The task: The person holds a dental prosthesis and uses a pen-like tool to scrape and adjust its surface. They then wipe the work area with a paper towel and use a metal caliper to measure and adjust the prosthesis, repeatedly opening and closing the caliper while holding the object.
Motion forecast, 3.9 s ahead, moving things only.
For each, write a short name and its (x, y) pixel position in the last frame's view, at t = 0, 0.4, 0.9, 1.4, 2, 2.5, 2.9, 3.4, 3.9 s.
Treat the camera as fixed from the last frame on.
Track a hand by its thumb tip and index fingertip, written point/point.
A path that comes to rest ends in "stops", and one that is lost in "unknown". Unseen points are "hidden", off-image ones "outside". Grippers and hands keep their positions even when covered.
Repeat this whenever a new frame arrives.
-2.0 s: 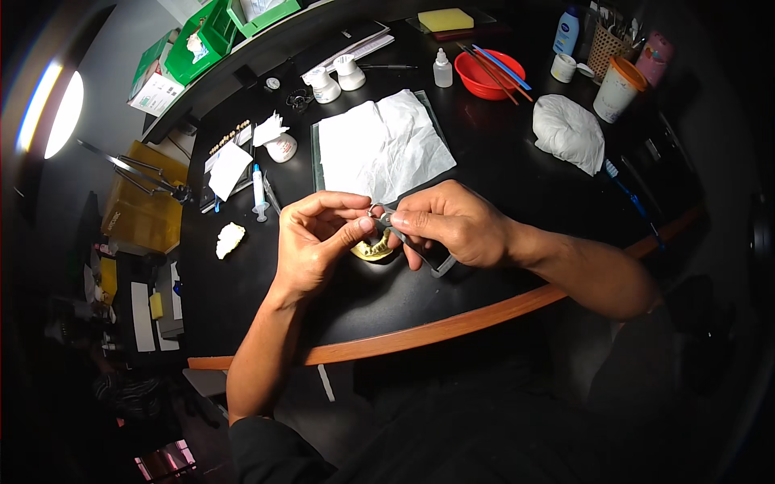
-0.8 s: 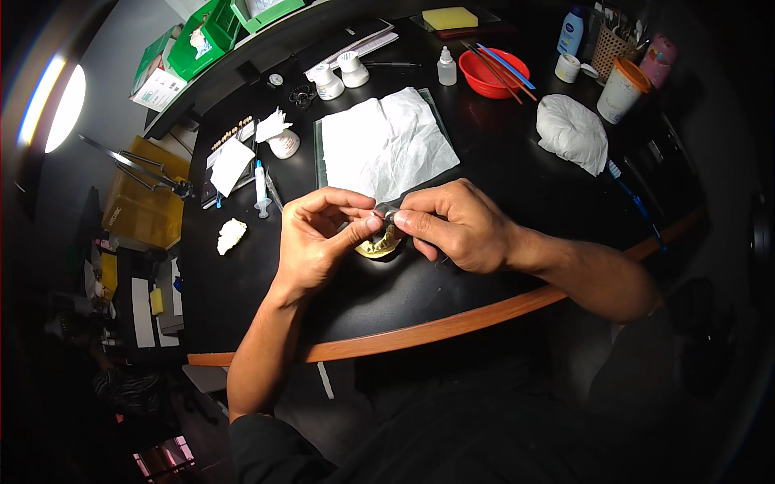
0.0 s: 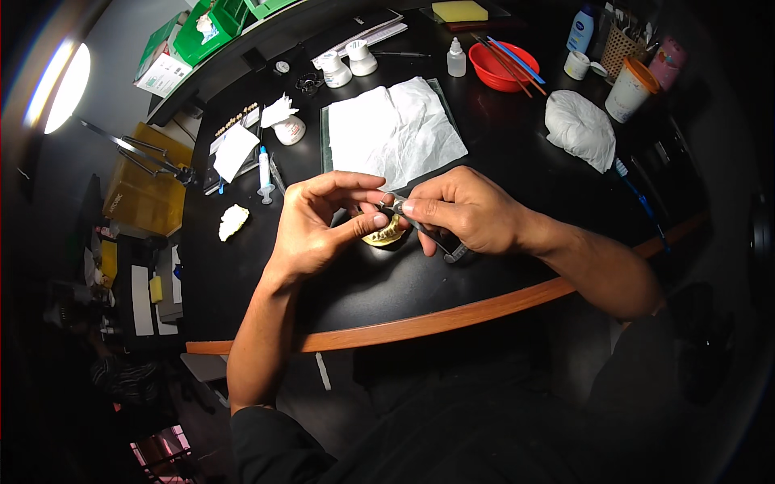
metal dental caliper: (424, 225) (424, 227) (424, 228) (424, 225) (422, 223) (425, 227) (425, 227) (423, 226) (401, 204)
right hand: (405, 206)/(413, 236) (404, 204)/(408, 237) (405, 210)/(410, 238) (408, 205)/(412, 235) (407, 201)/(412, 235) (407, 204)/(411, 236) (406, 207)/(410, 236) (406, 207)/(412, 236) (409, 213)/(421, 222)

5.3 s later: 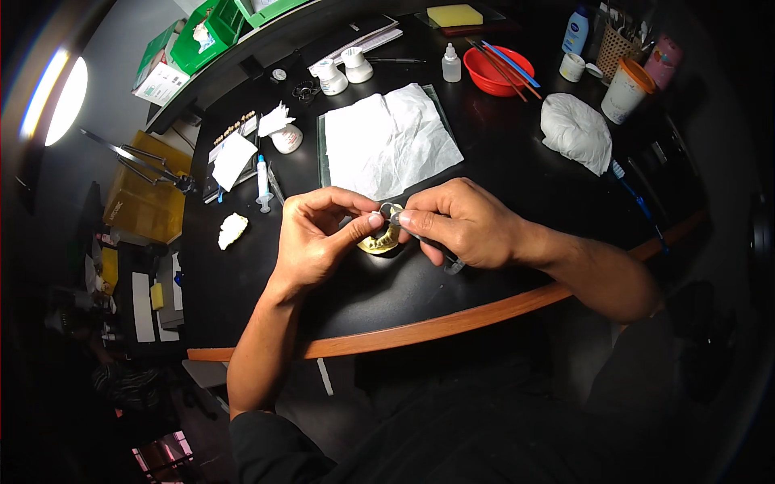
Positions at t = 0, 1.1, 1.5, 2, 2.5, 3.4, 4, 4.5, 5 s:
metal dental caliper: (423, 237) (432, 269) stops
yellow plaster dental arch model: (379, 240) (380, 238) (394, 229) (393, 224) (383, 218) (389, 226) (386, 221) (399, 231) (403, 234)
small metal dental crown: (379, 212) (373, 211) (387, 219) (384, 221) (382, 211) (380, 223) (384, 215) (404, 226) (402, 227)
left hand: (378, 221)/(378, 208) (369, 220)/(368, 212) (382, 226)/(386, 219) (384, 234)/(387, 218) (383, 245)/(381, 207) (382, 254)/(371, 245) (387, 245)/(378, 213) (385, 241)/(394, 214) (384, 244)/(395, 218)
right hand: (402, 218)/(411, 245) (410, 245)/(399, 225) (415, 241)/(406, 223) (408, 235)/(398, 213) (406, 230)/(395, 205) (405, 236)/(397, 215) (407, 232)/(396, 207) (414, 228)/(412, 221) (410, 231)/(409, 226)

